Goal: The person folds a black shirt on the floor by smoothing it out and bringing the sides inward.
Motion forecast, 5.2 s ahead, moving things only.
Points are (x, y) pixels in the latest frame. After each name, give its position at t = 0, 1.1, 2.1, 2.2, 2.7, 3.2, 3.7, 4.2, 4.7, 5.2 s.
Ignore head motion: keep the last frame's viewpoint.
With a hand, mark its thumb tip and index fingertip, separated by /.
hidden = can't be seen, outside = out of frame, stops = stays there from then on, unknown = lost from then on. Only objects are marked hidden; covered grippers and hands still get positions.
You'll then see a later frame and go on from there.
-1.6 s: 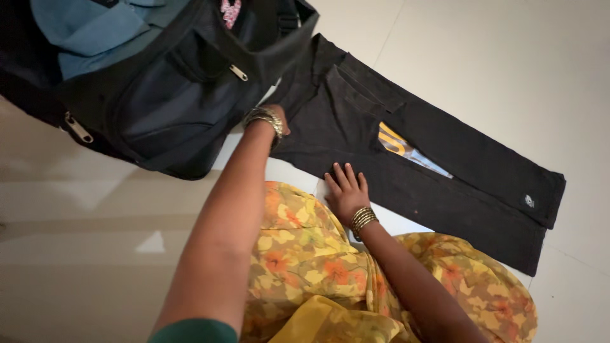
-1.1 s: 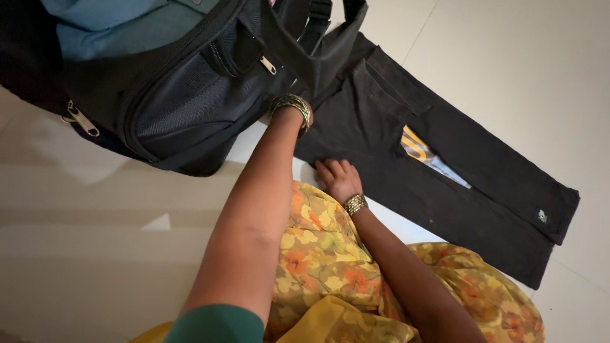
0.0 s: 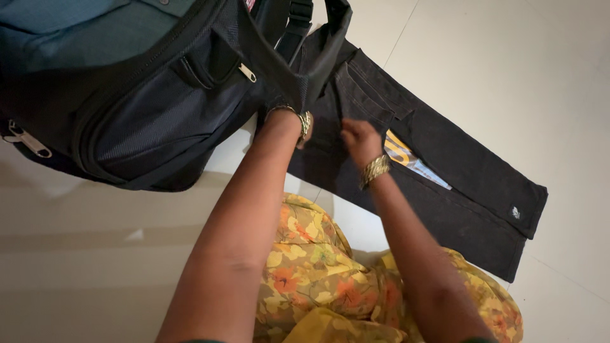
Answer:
black T-shirt with colorful print: (405, 160) (408, 157) (389, 157) (390, 157) (396, 159) (398, 158) (391, 152) stops
right hand: (344, 132)/(344, 122) (385, 115)/(391, 105) (360, 66)/(352, 60) (361, 66)/(354, 62) (354, 85)/(363, 68) (370, 105)/(380, 93) (344, 139)/(335, 131) (374, 136)/(370, 127) (387, 138)/(378, 133) (379, 131)/(384, 126)

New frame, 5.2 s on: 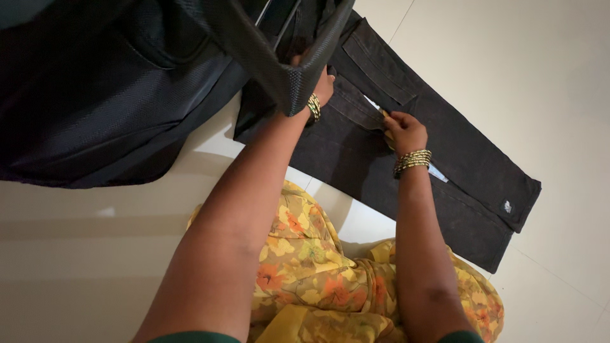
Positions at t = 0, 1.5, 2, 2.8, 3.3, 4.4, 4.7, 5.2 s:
black T-shirt with colorful print: (396, 143) (419, 146) (417, 142) (422, 133) (428, 132) (403, 152) (397, 149) (415, 148)
left hand: (331, 76)/(315, 50) (282, 106)/(281, 95) (305, 93)/(287, 80) (312, 74)/(309, 65) (321, 62)/(322, 54) (315, 164)/(315, 133) (313, 158)/(310, 150) (320, 72)/(317, 64)
right hand: (388, 118)/(393, 114) (361, 156)/(359, 148) (372, 159)/(376, 143) (384, 132)/(387, 125) (391, 131)/(397, 120) (420, 221)/(441, 211) (402, 211)/(417, 198) (354, 193)/(361, 171)

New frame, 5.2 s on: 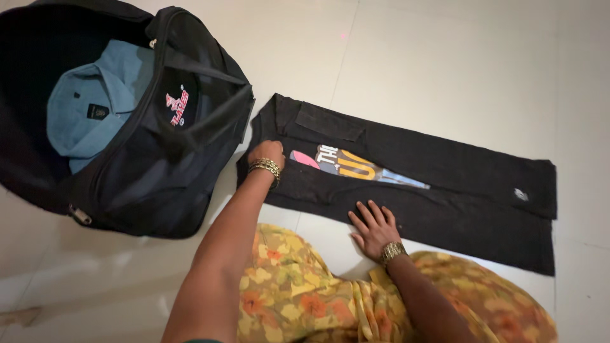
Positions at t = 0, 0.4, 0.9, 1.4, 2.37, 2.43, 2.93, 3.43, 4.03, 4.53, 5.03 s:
black T-shirt with colorful print: (383, 177) (389, 175) (385, 174) (384, 168) (385, 171) (384, 170) (377, 169) (394, 167) (390, 172) (382, 165) (394, 167)
left hand: (282, 157)/(279, 152) (280, 131)/(281, 123) (277, 132)/(274, 130) (315, 135)/(316, 130) (326, 151)/(325, 144) (334, 154)/(334, 145) (332, 154)/(332, 143) (276, 103)/(266, 93) (278, 90)/(275, 80) (264, 82)/(253, 78) (328, 137)/(330, 126)
right hand: (352, 234)/(351, 213) (354, 231)/(351, 209) (353, 228)/(351, 207) (352, 225)/(350, 205) (354, 227)/(353, 206) (355, 227)/(353, 206) (356, 221)/(356, 198) (550, 194)/(545, 186) (540, 198)/(548, 194) (536, 203)/(538, 199) (539, 200)/(544, 200)

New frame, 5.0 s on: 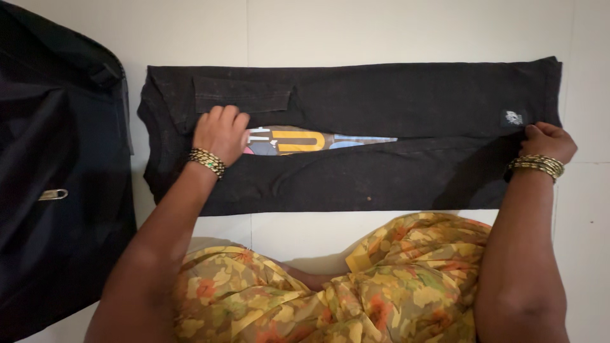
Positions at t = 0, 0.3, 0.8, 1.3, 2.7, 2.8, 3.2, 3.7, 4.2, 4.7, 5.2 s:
black T-shirt with colorful print: (348, 141) (350, 141) (350, 141) (344, 145) (331, 138) (328, 140) (316, 146) (338, 150) (298, 168) (325, 177) (329, 181)
left hand: (250, 135)/(246, 121) (207, 135)/(210, 124) (170, 110)/(176, 108) (182, 136)/(185, 133) (132, 96)/(127, 95) (133, 92)/(129, 90) (252, 114)/(236, 98) (213, 126)/(180, 105) (260, 236)/(238, 205) (176, 225)/(171, 227) (171, 230)/(168, 235)
right hand: (532, 127)/(537, 125) (540, 123)/(541, 121) (544, 123)/(548, 119) (540, 134)/(544, 125) (554, 73)/(569, 70) (555, 73)/(569, 67) (346, 106)/(350, 85) (586, 150)/outside (414, 189)/(414, 171) (515, 228)/(524, 218) (506, 234)/(512, 229)

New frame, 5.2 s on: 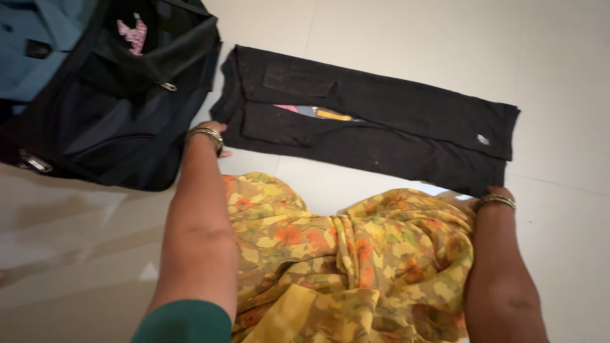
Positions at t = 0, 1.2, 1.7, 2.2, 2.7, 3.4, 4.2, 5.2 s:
black T-shirt with colorful print: (360, 120) (349, 121) (336, 121) (338, 120) (332, 118) (349, 121) (332, 115) (315, 109)
left hand: (226, 125)/(217, 133) (231, 121)/(212, 106) (320, 187)/(326, 166) (326, 177)/(326, 159) (337, 189)/(334, 157) (341, 190)/(338, 159) (339, 192)/(337, 161) (339, 182)/(341, 163)
right hand: (480, 198)/(485, 198) (489, 172)/(503, 166) (493, 182)/(496, 188) (508, 173)/(515, 169) (500, 160)/(513, 165) (492, 147)/(506, 151) (420, 137)/(422, 128) (411, 163)/(407, 163)

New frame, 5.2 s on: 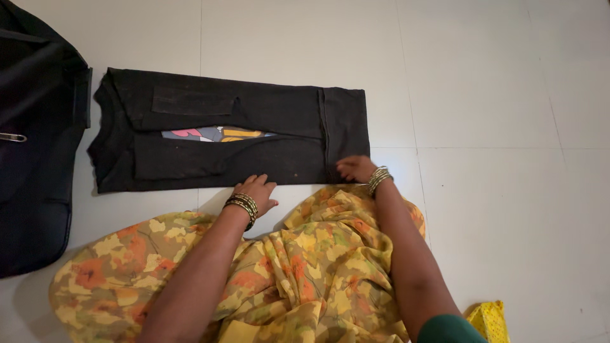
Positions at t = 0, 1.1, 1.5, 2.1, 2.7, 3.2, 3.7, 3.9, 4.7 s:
black T-shirt with colorful print: (234, 134) (234, 132) (228, 129) (235, 132) (243, 136) (259, 140) (261, 145) (258, 145) (236, 146)
left hand: (276, 205)/(273, 184) (282, 187)/(282, 164) (281, 194)/(281, 167) (279, 199)/(277, 177) (276, 211)/(278, 183) (282, 211)/(282, 185) (288, 219)/(282, 188) (287, 215)/(281, 184) (284, 200)/(275, 184)
right hand: (340, 166)/(337, 165) (335, 83)/(348, 68) (293, 124)/(298, 100) (335, 166)/(343, 145) (371, 147)/(383, 145) (381, 153)/(388, 156) (379, 145)/(388, 147) (376, 147)/(385, 152) (348, 127)/(351, 115)

